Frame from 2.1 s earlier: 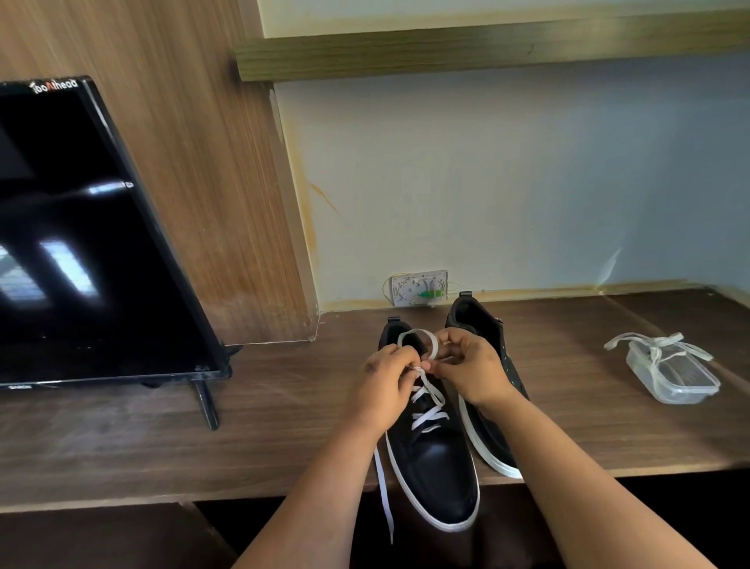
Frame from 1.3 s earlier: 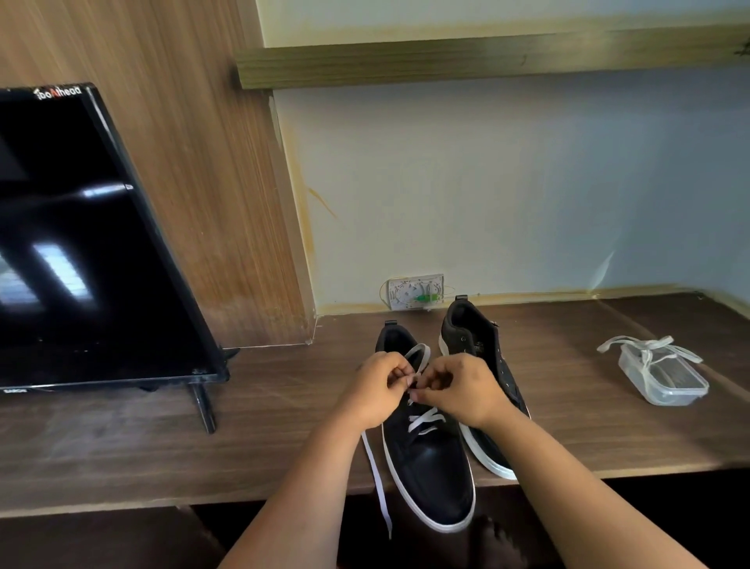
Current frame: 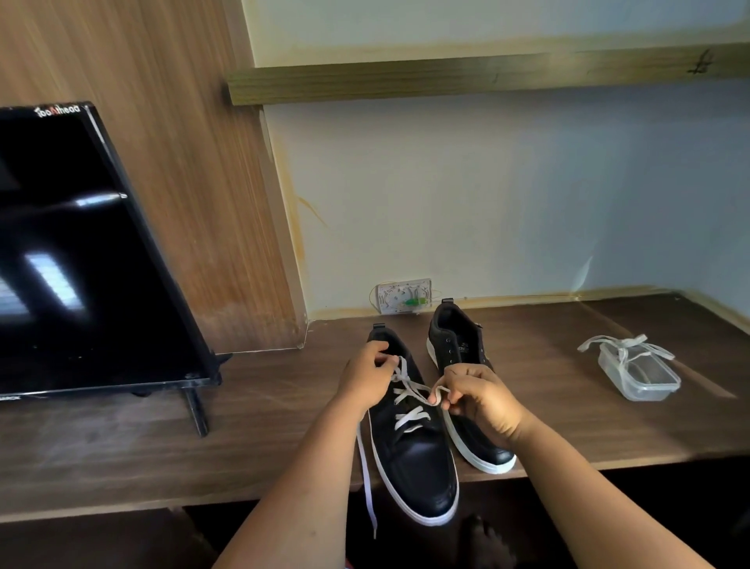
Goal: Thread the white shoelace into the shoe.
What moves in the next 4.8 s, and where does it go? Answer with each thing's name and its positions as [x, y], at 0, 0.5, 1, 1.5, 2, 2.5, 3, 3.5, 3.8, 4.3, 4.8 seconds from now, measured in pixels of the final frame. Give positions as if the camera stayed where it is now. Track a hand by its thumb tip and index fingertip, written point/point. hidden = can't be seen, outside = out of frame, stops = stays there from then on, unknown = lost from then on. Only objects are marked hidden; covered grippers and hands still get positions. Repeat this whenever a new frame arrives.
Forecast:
white shoelace: [410, 393] [408, 390] [405, 387] [404, 388] [403, 388] [402, 387] [402, 385] [397, 386] stops
left hand: [394, 356]/[391, 344] [378, 356]/[380, 348] [373, 355]/[372, 349] [397, 375]/[396, 371] [391, 365]/[400, 361] [379, 362]/[385, 367] [373, 369]/[380, 372] [366, 399]/[367, 405] [372, 396]/[362, 386] [389, 364]/[393, 364] [381, 362]/[386, 355]
right hand: [449, 398]/[453, 403] [430, 378]/[432, 379] [419, 379]/[421, 383] [410, 385]/[414, 389] [404, 383]/[408, 384] [414, 393]/[417, 378] [412, 389]/[426, 387] [401, 396]/[412, 381] [388, 418]/[395, 418] [403, 376]/[414, 374] [398, 376]/[402, 371]

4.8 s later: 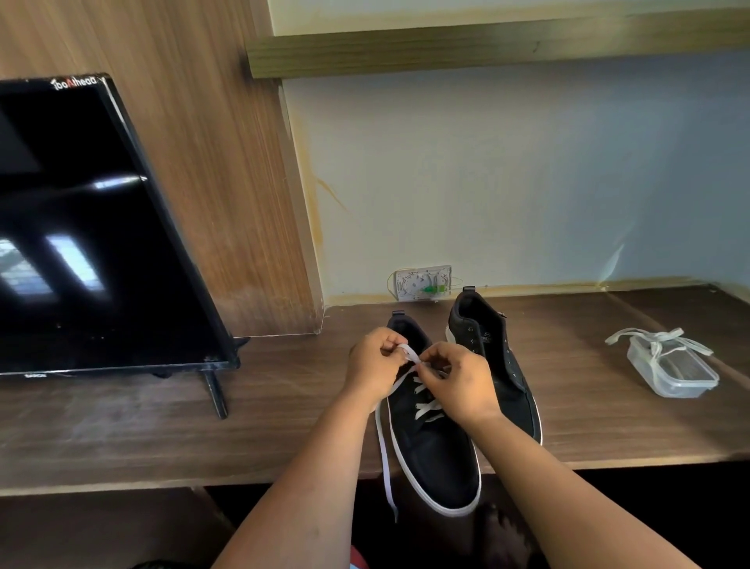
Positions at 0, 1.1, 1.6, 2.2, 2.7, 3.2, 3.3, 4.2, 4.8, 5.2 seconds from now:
white shoelace: [415, 370] [418, 389] [435, 373] [429, 386] [433, 373] [429, 374] [429, 374] [427, 379] stops
left hand: [401, 350]/[406, 343] [395, 364]/[402, 368] [456, 372]/[440, 380] [428, 322]/[447, 313] [422, 357]/[421, 346] [415, 363]/[419, 359] [414, 361]/[419, 358] [412, 365]/[417, 365] [418, 369]/[420, 363] [418, 369]/[424, 363]
right hand: [419, 365]/[423, 360] [401, 439]/[413, 451] [456, 336]/[451, 350] [417, 367]/[409, 362] [443, 342]/[438, 341] [431, 346]/[427, 348] [435, 349]/[430, 353] [425, 361]/[437, 375] [422, 376]/[432, 380] [425, 373]/[434, 382]

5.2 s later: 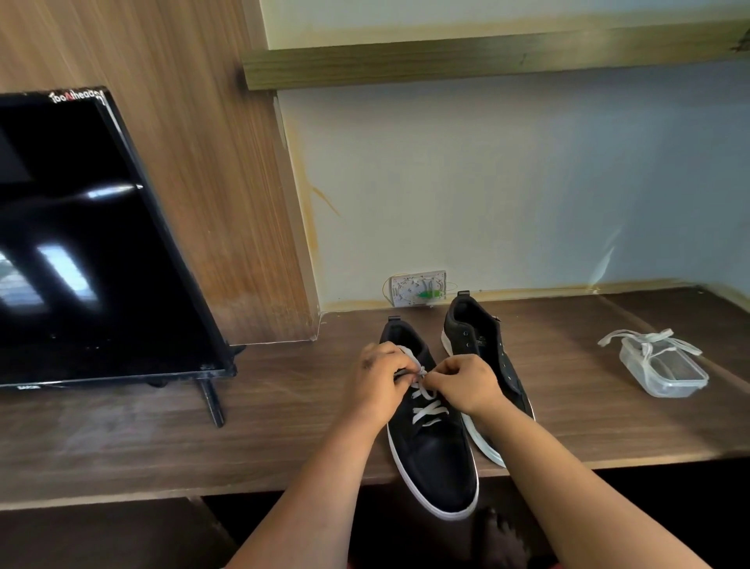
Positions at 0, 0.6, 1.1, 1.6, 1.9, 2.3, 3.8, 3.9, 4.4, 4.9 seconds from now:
left hand: [414, 374]/[420, 367] [418, 375]/[421, 371] [419, 375]/[421, 370] [387, 370]/[388, 350] [395, 362]/[389, 364] [391, 367]/[389, 371] [417, 378]/[418, 375] [417, 376]/[421, 372] [407, 360]/[416, 364] [379, 358]/[380, 354]
right hand: [421, 377]/[430, 387] [430, 382]/[444, 375] [446, 406]/[447, 382] [482, 406]/[469, 392] [499, 407]/[482, 402] [521, 412]/[518, 412] [422, 381]/[430, 374] [424, 381]/[424, 370] [425, 373]/[424, 373] [424, 371]/[427, 373]

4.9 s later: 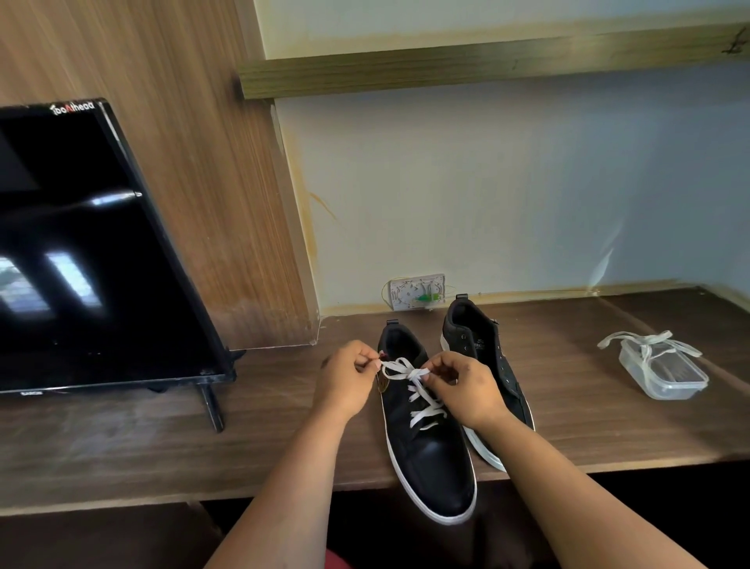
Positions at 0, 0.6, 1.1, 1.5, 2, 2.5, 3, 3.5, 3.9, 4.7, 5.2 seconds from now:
black sneaker with white sole: [425, 432] [425, 432] [425, 432] [425, 432] [425, 432] [425, 432] [427, 432] [415, 419] [392, 400] [405, 400] [405, 400]
white shoelace: [416, 384] [418, 385] [418, 385] [421, 386] [420, 387] [418, 384] [418, 386] [404, 370] [386, 357] [408, 363] [408, 363]
left hand: [377, 361]/[377, 358] [401, 374]/[404, 368] [399, 364]/[402, 362] [393, 385]/[395, 385] [410, 369]/[404, 372] [405, 371]/[401, 367] [399, 369]/[398, 368] [408, 394]/[389, 390] [400, 381]/[361, 353] [554, 365]/[518, 323] [587, 361]/[560, 328]
right hand: [421, 375]/[425, 377] [426, 374]/[421, 365] [428, 377]/[427, 369] [444, 375]/[444, 377] [426, 379]/[427, 380] [437, 370]/[430, 365] [441, 375]/[432, 374] [418, 413]/[431, 377] [418, 395]/[423, 354] [643, 344]/[663, 330] [679, 322]/[668, 328]

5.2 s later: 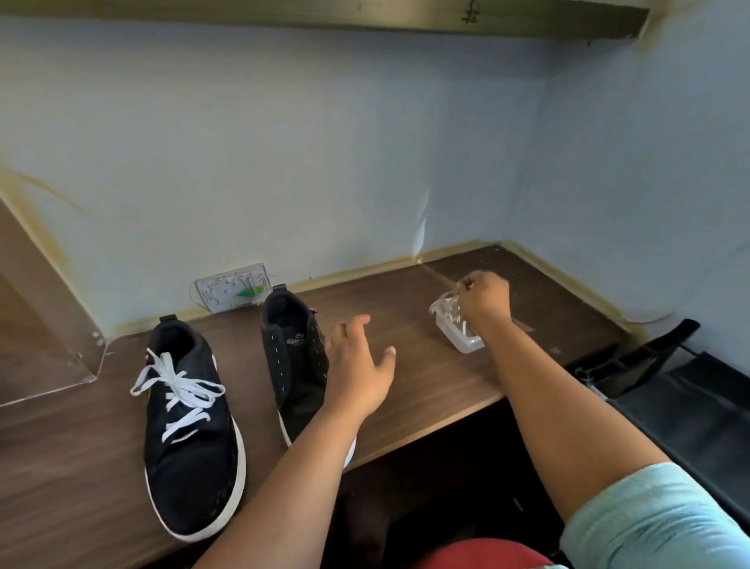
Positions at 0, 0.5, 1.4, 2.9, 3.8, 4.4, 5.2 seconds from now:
white shoelace: [450, 305] [325, 313] [137, 377] [185, 431] [159, 439] [175, 447] [182, 457]
left hand: [390, 342]/[366, 311] [325, 312]/[339, 307] [98, 320]/[112, 326] [177, 412]/[137, 381] [288, 364]/[292, 363] [292, 374]/[304, 381] [315, 374]/[316, 379]
right hand: [467, 286]/[460, 292] [326, 268]/[324, 258] [269, 386]/[257, 409] [276, 350]/[270, 367] [301, 362]/[293, 344] [326, 369]/[324, 363] [341, 366]/[335, 359]

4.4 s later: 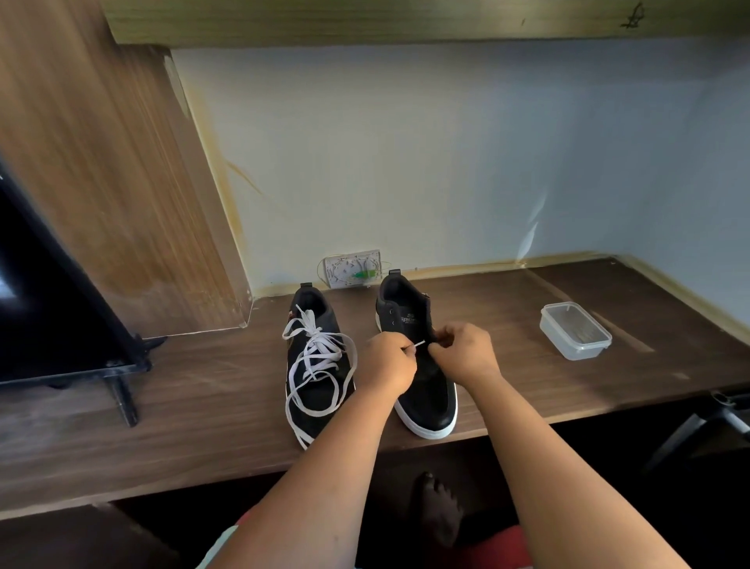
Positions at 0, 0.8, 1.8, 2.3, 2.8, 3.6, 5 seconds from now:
white shoelace: [323, 378] [323, 389] [322, 389] [322, 390] [322, 391] [436, 349] [465, 361]
left hand: [408, 344]/[417, 352] [426, 348]/[425, 353] [419, 343]/[425, 346] [419, 346]/[422, 343] [428, 342]/[427, 346] [401, 322]/[392, 337] [447, 287]/[445, 295]
right hand: [436, 346]/[433, 340] [448, 347]/[443, 340] [451, 345]/[445, 338] [451, 344]/[445, 338] [447, 343]/[444, 343] [546, 246]/[543, 235] [487, 235]/[473, 211]

